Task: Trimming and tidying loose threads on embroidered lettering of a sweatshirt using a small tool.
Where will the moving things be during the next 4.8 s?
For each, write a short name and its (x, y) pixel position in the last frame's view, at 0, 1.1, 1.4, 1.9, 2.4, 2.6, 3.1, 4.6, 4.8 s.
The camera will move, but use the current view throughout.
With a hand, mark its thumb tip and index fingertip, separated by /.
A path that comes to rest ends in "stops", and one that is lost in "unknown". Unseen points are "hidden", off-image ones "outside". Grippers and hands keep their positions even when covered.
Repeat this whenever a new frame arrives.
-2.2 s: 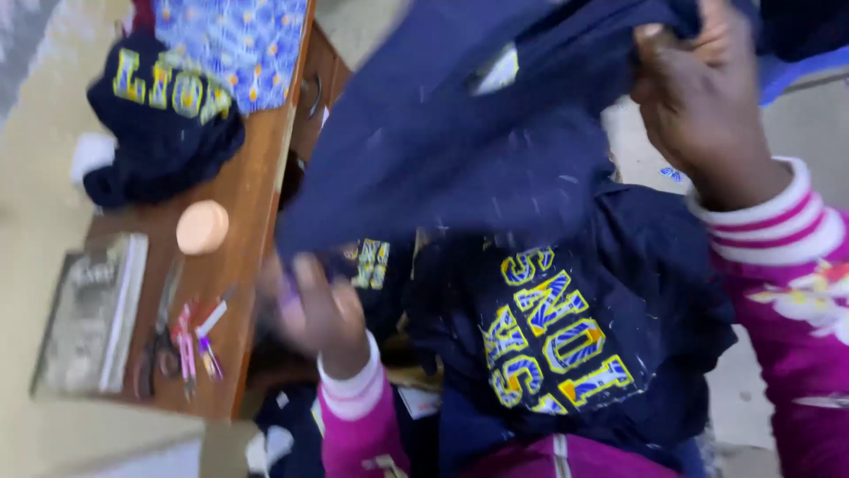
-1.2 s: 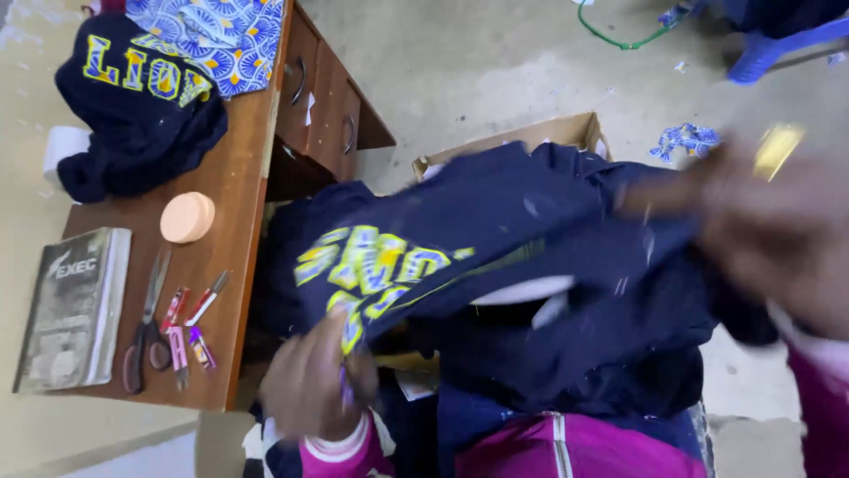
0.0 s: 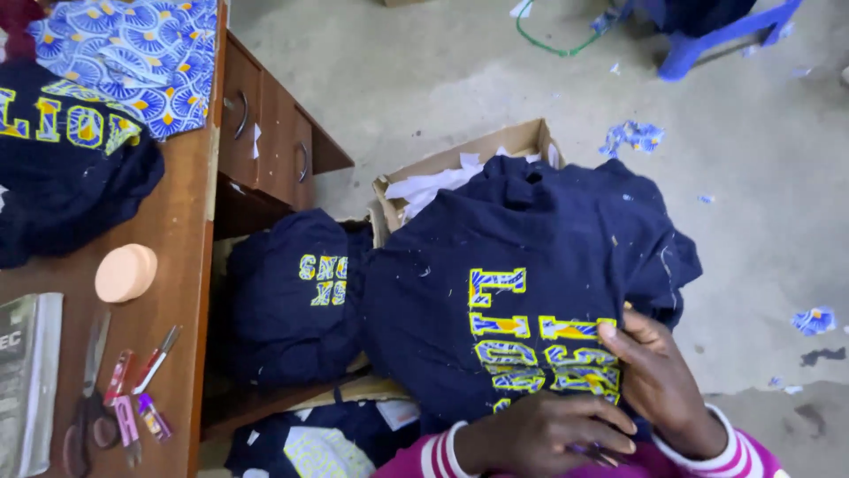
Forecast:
small purple thread snips: (590, 453) (509, 393) (530, 398) (537, 393) (536, 392) (541, 391) (539, 396) (551, 392) (552, 393)
left hand: (607, 454)/(630, 451) (526, 387)/(508, 341) (551, 404)/(529, 357) (546, 401)/(534, 361) (549, 399)/(533, 361) (548, 405)/(530, 375) (549, 398)/(540, 378) (557, 402)/(549, 381) (558, 403)/(549, 381)
right hand: (598, 329)/(579, 323) (588, 343)/(568, 336) (593, 344)/(572, 338) (596, 357)/(581, 346) (596, 393)/(594, 356) (595, 356)/(581, 357) (598, 358)/(581, 342) (590, 360)/(583, 366) (593, 359)/(583, 337)

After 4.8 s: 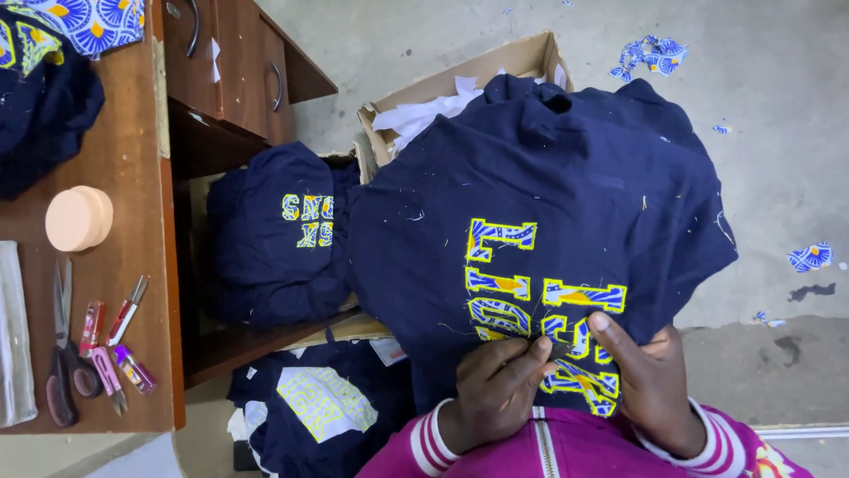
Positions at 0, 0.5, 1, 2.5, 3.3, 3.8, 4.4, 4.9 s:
small purple thread snips: (547, 353) (558, 356) (547, 348) (517, 335) (529, 318) (526, 322) (519, 310) (498, 304)
left hand: (553, 363)/(545, 342) (568, 369)/(551, 337) (555, 360)/(536, 338) (524, 346)/(507, 321) (525, 325)/(523, 310) (534, 333)/(527, 309) (516, 315)/(507, 297) (511, 309)/(520, 307)
right hand: (595, 315)/(584, 290) (603, 326)/(585, 319) (607, 323)/(585, 329) (609, 322)/(593, 291) (590, 375)/(607, 320) (597, 343)/(589, 310) (602, 346)/(591, 317) (599, 294)/(547, 302)

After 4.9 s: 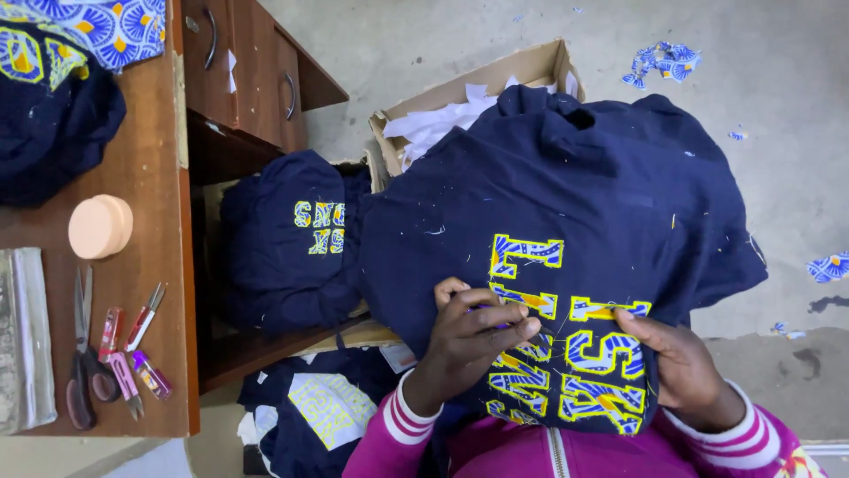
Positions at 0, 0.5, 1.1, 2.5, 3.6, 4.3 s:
small purple thread snips: (515, 323) (519, 332) (513, 326) (520, 328) (541, 385) (547, 392)
left hand: (528, 328)/(537, 327) (519, 340)/(538, 340) (521, 326)/(527, 320) (513, 339)/(537, 341) (546, 400)/(534, 372) (560, 408)/(539, 384)
right hand: (615, 313)/(561, 318) (620, 324)/(584, 317) (620, 372)/(618, 333) (619, 338)/(591, 332) (626, 381)/(607, 338) (614, 406)/(621, 353)

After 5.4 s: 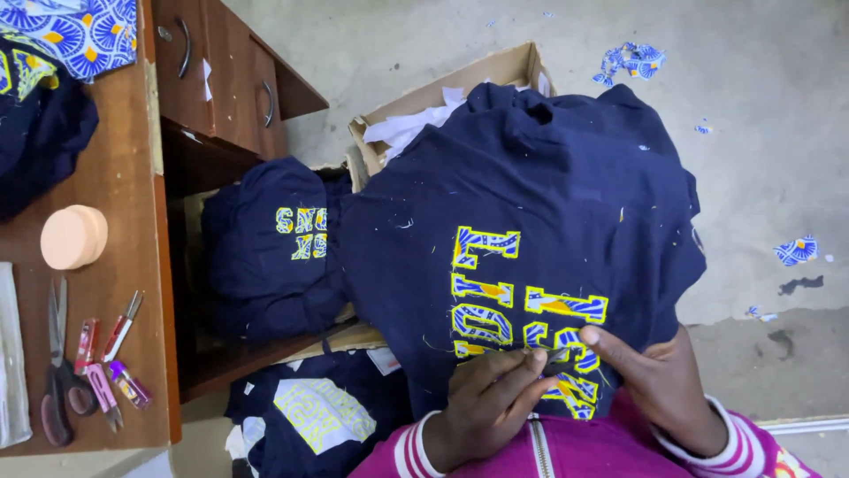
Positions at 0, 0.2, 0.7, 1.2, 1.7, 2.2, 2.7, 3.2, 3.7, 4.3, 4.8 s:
small purple thread snips: (544, 364) (550, 358) (554, 350) (554, 352) (555, 350) (563, 356) (573, 379) (574, 381) (568, 384) (569, 380) (564, 342)
left hand: (552, 380)/(540, 355) (555, 373)/(546, 350) (549, 362)/(552, 347) (549, 363)/(555, 351) (550, 364)/(556, 348) (553, 371)/(559, 353) (580, 392)/(572, 369) (577, 391)/(578, 374) (571, 397)/(562, 378) (567, 394)/(566, 378) (564, 352)/(560, 330)
right hand: (584, 333)/(585, 297) (586, 337)/(586, 300) (588, 332)/(582, 301) (589, 331)/(584, 302) (593, 330)/(590, 297) (604, 327)/(593, 296) (598, 321)/(596, 302) (601, 320)/(600, 302) (590, 345)/(577, 326) (593, 343)/(590, 312) (621, 334)/(605, 297)

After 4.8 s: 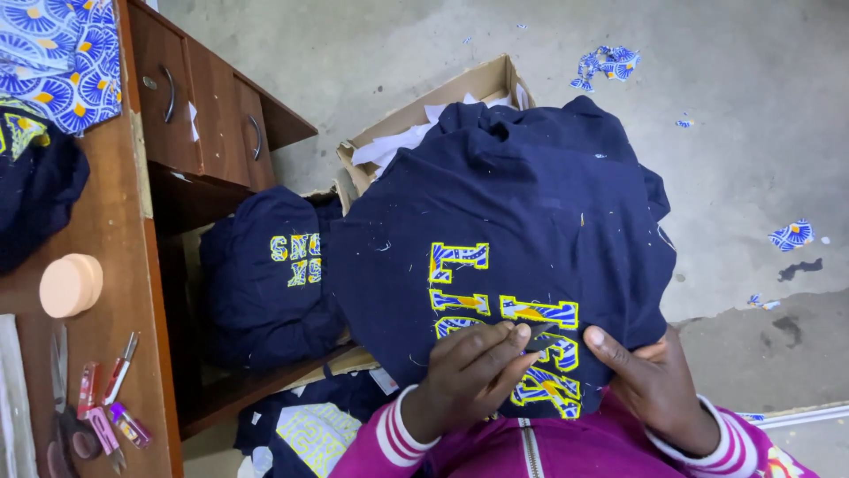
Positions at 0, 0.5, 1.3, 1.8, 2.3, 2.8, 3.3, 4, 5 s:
small purple thread snips: (531, 345) (536, 340) (535, 333) (531, 334) (530, 335) (524, 343) (524, 331) (502, 325) (475, 304)
left hand: (534, 355)/(524, 334) (527, 357)/(533, 343) (536, 351)/(531, 329) (538, 349)/(534, 334) (533, 351)/(531, 335) (532, 358)/(519, 337) (526, 346)/(516, 327) (508, 340)/(497, 320) (493, 310)/(477, 289)
right hand: (590, 333)/(575, 297) (586, 333)/(571, 290) (588, 341)/(581, 317) (585, 335)/(572, 307) (589, 329)/(571, 292) (595, 360)/(602, 330) (591, 341)/(580, 292) (584, 343)/(562, 323) (521, 399)/(509, 327)

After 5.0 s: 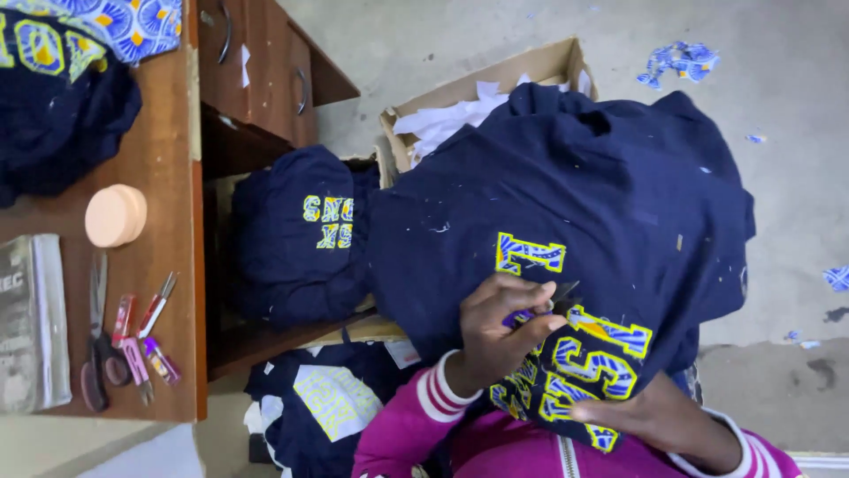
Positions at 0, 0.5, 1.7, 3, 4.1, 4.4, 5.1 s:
navy sweatshirt with ISK LIONS lettering: (557, 268) (550, 257) (548, 252) (543, 255) (543, 255) (541, 254) (531, 253)
small purple thread snips: (544, 307) (509, 317) (492, 317) (490, 341) (493, 340) (496, 338) (487, 314)
left hand: (562, 315)/(549, 291) (522, 330)/(521, 318) (503, 327)/(501, 306) (493, 341)/(490, 326) (498, 344)/(492, 331) (501, 343)/(494, 331) (493, 322)/(484, 303)
right hand: (570, 410)/(560, 332) (610, 365)/(551, 302) (622, 353)/(606, 343) (608, 367)/(592, 344) (600, 358)/(590, 339) (586, 337)/(570, 318) (573, 347)/(537, 306)

